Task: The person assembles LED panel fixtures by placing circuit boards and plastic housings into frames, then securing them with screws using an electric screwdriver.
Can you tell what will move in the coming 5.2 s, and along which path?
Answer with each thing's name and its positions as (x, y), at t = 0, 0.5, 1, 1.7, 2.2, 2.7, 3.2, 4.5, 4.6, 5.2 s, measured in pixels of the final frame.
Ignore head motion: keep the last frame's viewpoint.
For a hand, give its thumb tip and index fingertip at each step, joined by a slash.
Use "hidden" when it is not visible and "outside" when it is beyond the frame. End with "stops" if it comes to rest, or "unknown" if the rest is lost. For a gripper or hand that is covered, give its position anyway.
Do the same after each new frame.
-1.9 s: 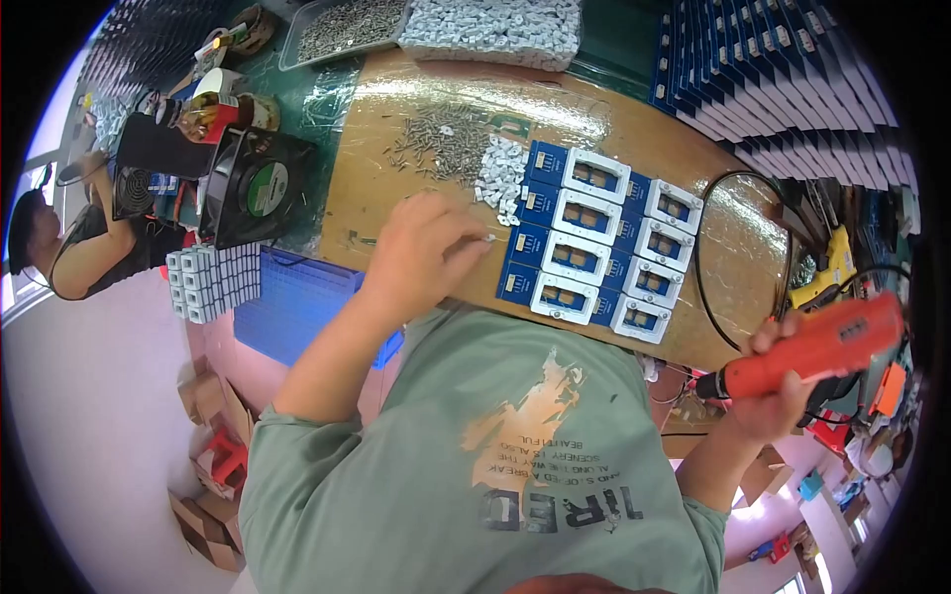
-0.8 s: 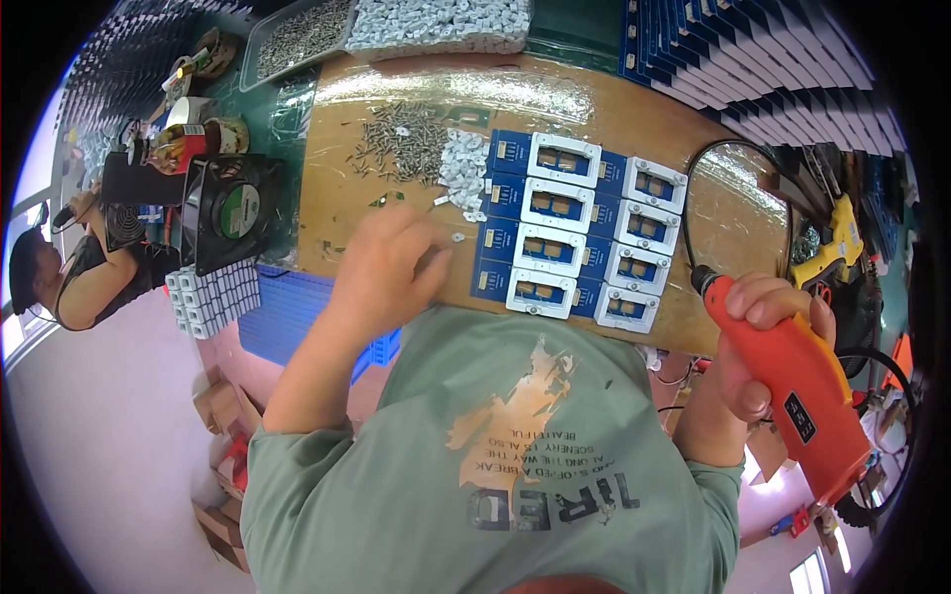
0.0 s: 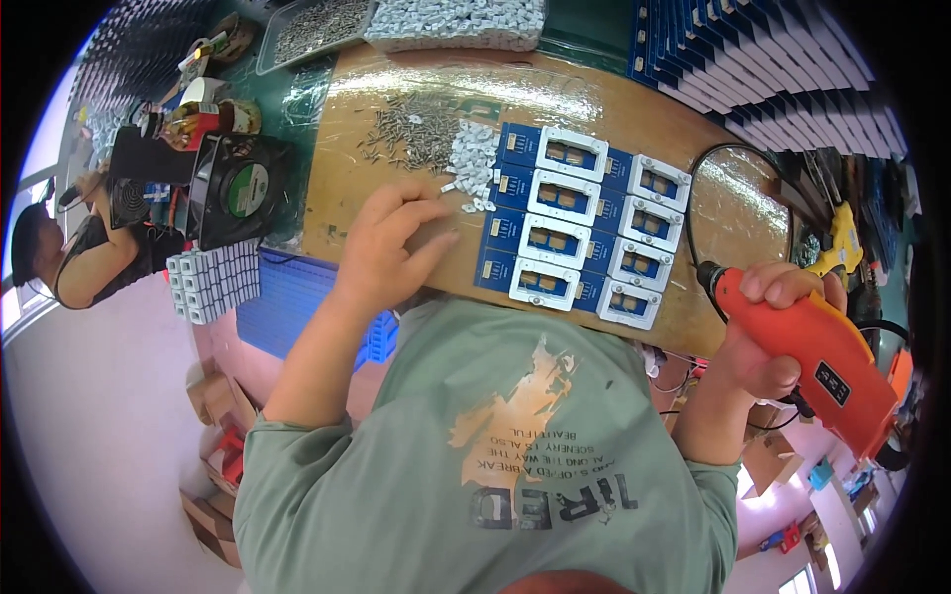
red electric screwdriver: (810, 353) (819, 341) (810, 366) (821, 336) (795, 372) (816, 341) (821, 343) (751, 452) (750, 453) (737, 462)
left hand: (441, 229)/(441, 208) (446, 235)/(442, 223) (431, 227)/(427, 216) (445, 231)/(438, 221) (458, 218)/(456, 208) (458, 211)/(451, 209) (454, 207)/(452, 196) (607, 325)/(619, 318) (608, 325)/(620, 318) (615, 325)/(613, 320)
right hand: (782, 403)/(837, 270) (795, 392)/(834, 257) (765, 409)/(823, 283) (799, 391)/(838, 262) (760, 414)/(822, 283) (788, 387)/(820, 250) (790, 370)/(816, 241) (701, 552)/(773, 413) (698, 552)/(771, 414) (680, 561)/(747, 427)

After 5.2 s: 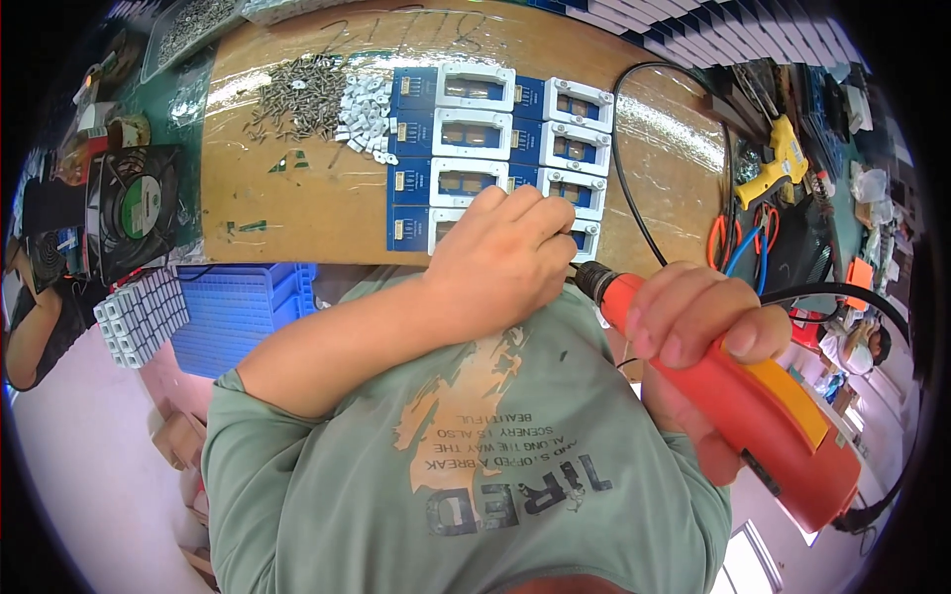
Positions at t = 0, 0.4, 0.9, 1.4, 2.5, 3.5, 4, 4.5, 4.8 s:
red electric screwdriver: (736, 389) (711, 413) (752, 360) (790, 258) (792, 260) (789, 258) (792, 264) stops
left hand: (553, 266)/(550, 261) (552, 270)/(549, 264) (544, 266)/(560, 240) (358, 156)/(355, 135) (355, 193)/(346, 175) (332, 195)/(331, 184) (345, 192)/(341, 182) (343, 192)/(338, 183) (343, 200)/(340, 194)
right hand: (695, 509)/(742, 347) (652, 505)/(689, 363) (730, 477)/(782, 299) (800, 323)/(798, 190) (802, 330)/(798, 191) (799, 336)/(797, 192) stops

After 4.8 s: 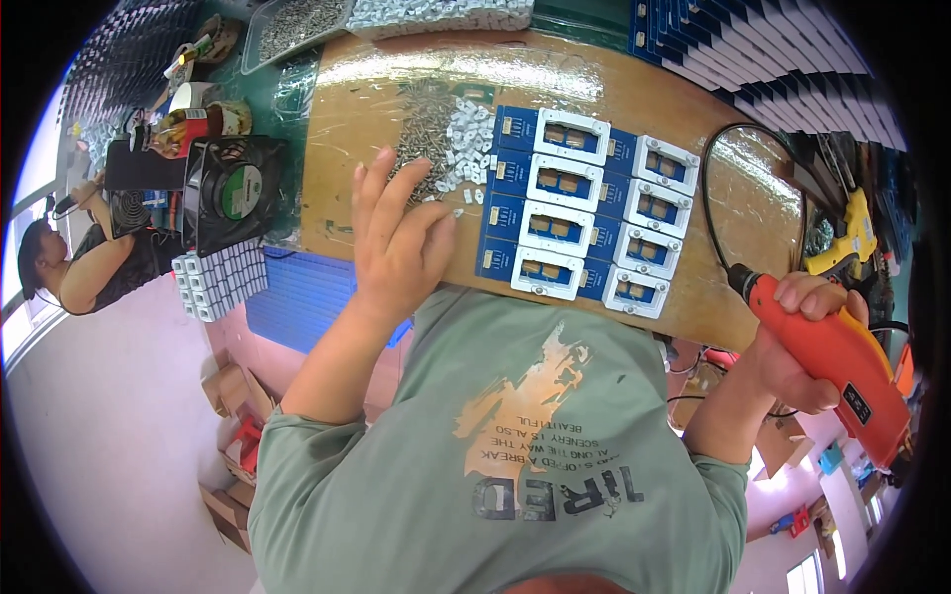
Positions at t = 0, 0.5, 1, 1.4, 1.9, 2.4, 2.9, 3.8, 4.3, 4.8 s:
red electric screwdriver: (835, 359) (835, 360) (829, 371) (825, 402) (735, 442) (700, 423) (660, 449) (739, 435) (753, 360) (752, 352)
left hand: (441, 215)/(439, 211) (442, 212)/(442, 212) (451, 221)/(448, 215) (456, 227)/(451, 216) (537, 262)/(532, 257) (577, 268)/(573, 262) (575, 269)/(577, 264) (470, 206)/(475, 190) (445, 203)/(446, 191) (435, 211)/(432, 200)
right hand: (825, 433)/(859, 288) (825, 435)/(858, 290) (816, 446)/(857, 307) (807, 502)/(875, 352) (686, 570)/(787, 387) (660, 551)/(727, 349) (591, 532)/(621, 361) (691, 542)/(787, 359) (725, 473)/(760, 244) (718, 459)/(763, 238)

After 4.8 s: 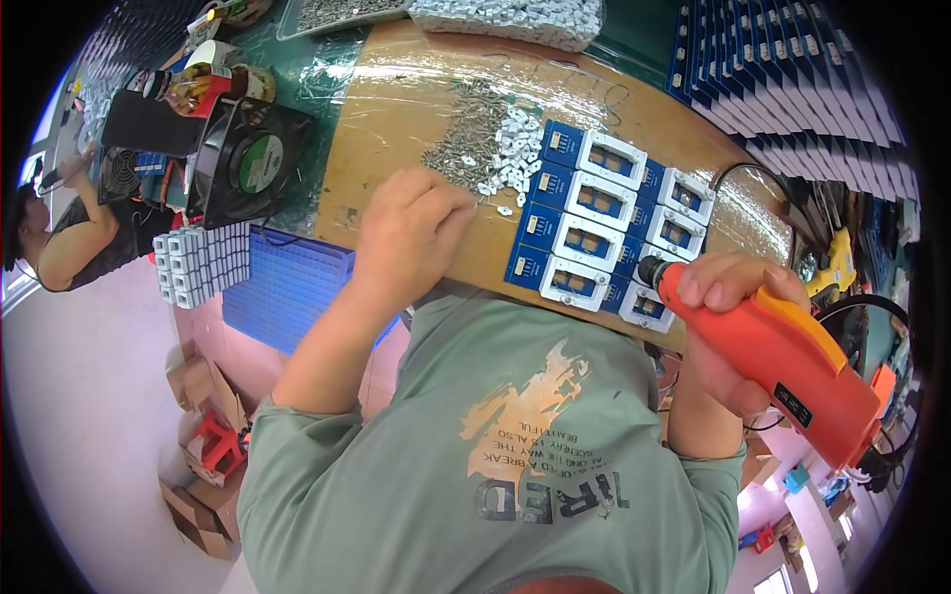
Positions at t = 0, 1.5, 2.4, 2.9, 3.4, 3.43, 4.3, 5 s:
red electric screwdriver: (773, 356) (773, 355) (741, 400) (712, 394) (686, 419) (680, 423) (780, 372) (772, 350)
left hand: (466, 213)/(466, 201) (459, 218)/(453, 213) (548, 272)/(555, 263) (558, 274)/(562, 263) (561, 277)/(567, 263) (561, 278)/(568, 263) (490, 202)/(486, 189) (489, 208)/(501, 198)
right hand: (743, 446)/(785, 268) (747, 449)/(781, 259) (716, 535)/(789, 340) (686, 529)/(737, 312) (630, 529)/(654, 335) (626, 529)/(652, 335) (747, 476)/(808, 285) (755, 434)/(771, 245)

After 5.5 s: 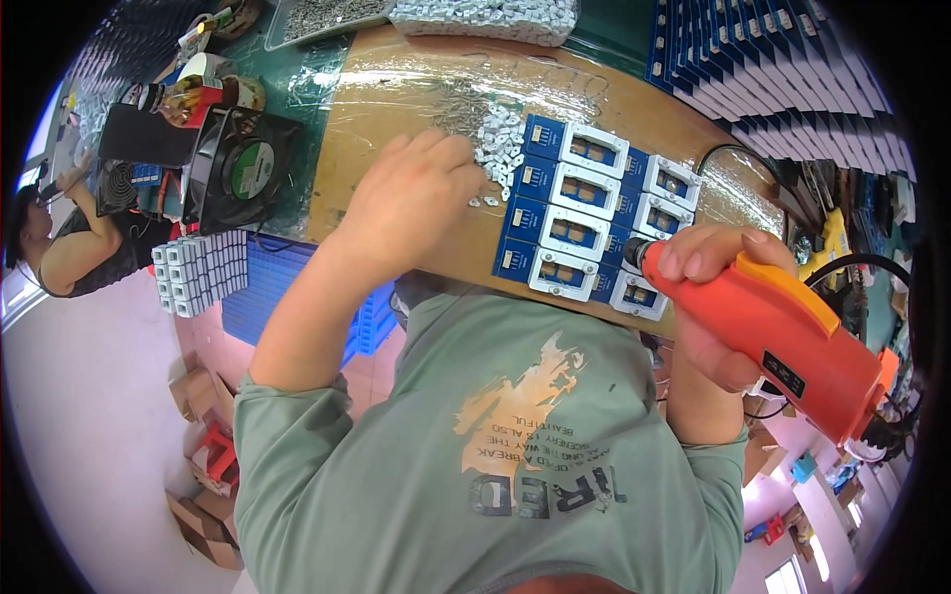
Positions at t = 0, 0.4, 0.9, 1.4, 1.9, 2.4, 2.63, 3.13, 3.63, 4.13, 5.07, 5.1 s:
red electric screwdriver: (767, 330) (769, 325) (768, 322) (768, 320) (767, 323) (760, 371) (742, 362) (722, 362) (710, 361) (780, 329) (771, 330) (771, 330)
left hand: (460, 198)/(479, 188) (464, 204)/(480, 190) (472, 217)/(486, 202) (476, 222)/(478, 212) (477, 219)/(483, 207) (553, 258)/(562, 250) (557, 259)/(565, 249) (563, 263)/(565, 252) (568, 270)/(563, 258) (443, 208)/(423, 144) (450, 234)/(441, 219) (445, 234)/(436, 219)
right hand: (751, 416)/(752, 219) (748, 416)/(751, 214) (753, 417)/(761, 216) (747, 420)/(768, 225) (751, 422)/(762, 214) (735, 510)/(779, 291) (725, 509)/(757, 267) (679, 501)/(696, 277) (660, 487)/(670, 242) (780, 438)/(801, 242) (751, 429)/(780, 244) (752, 428)/(780, 244)

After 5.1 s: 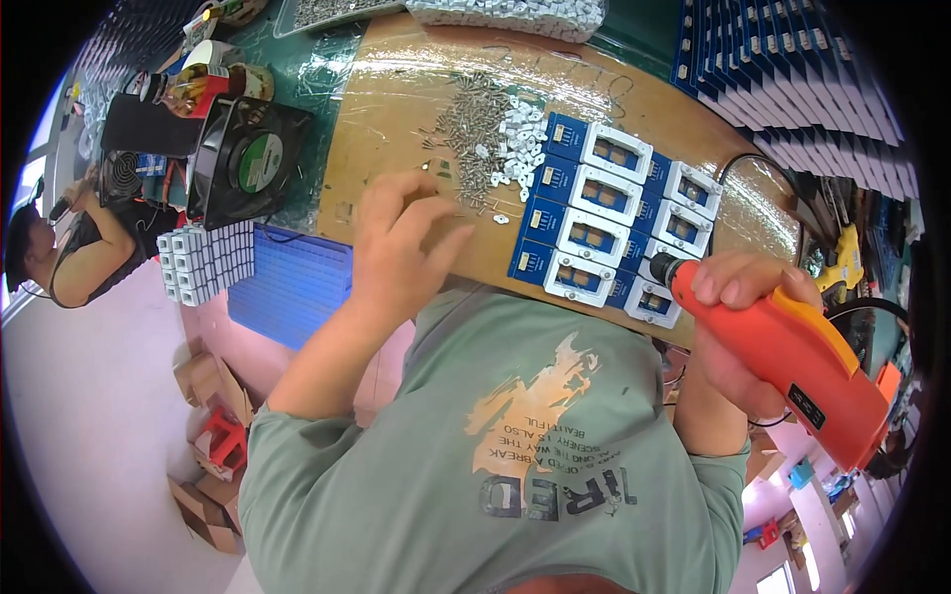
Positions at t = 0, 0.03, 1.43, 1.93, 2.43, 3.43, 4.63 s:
red electric screwdriver: (785, 353) (784, 353) (795, 361) (799, 347) (798, 333) (786, 331) (791, 341)
left hand: (464, 232)/(455, 216) (458, 231)/(450, 216) (501, 224)/(506, 212) (607, 238)/(616, 229) (606, 238)/(618, 230) (614, 242)/(618, 231) (485, 221)/(494, 209)
right hand: (757, 448)/(800, 268) (757, 447)/(801, 268) (778, 468)/(813, 262) (781, 482)/(830, 240) (786, 472)/(814, 227) (762, 461)/(787, 222) (767, 441)/(798, 241)

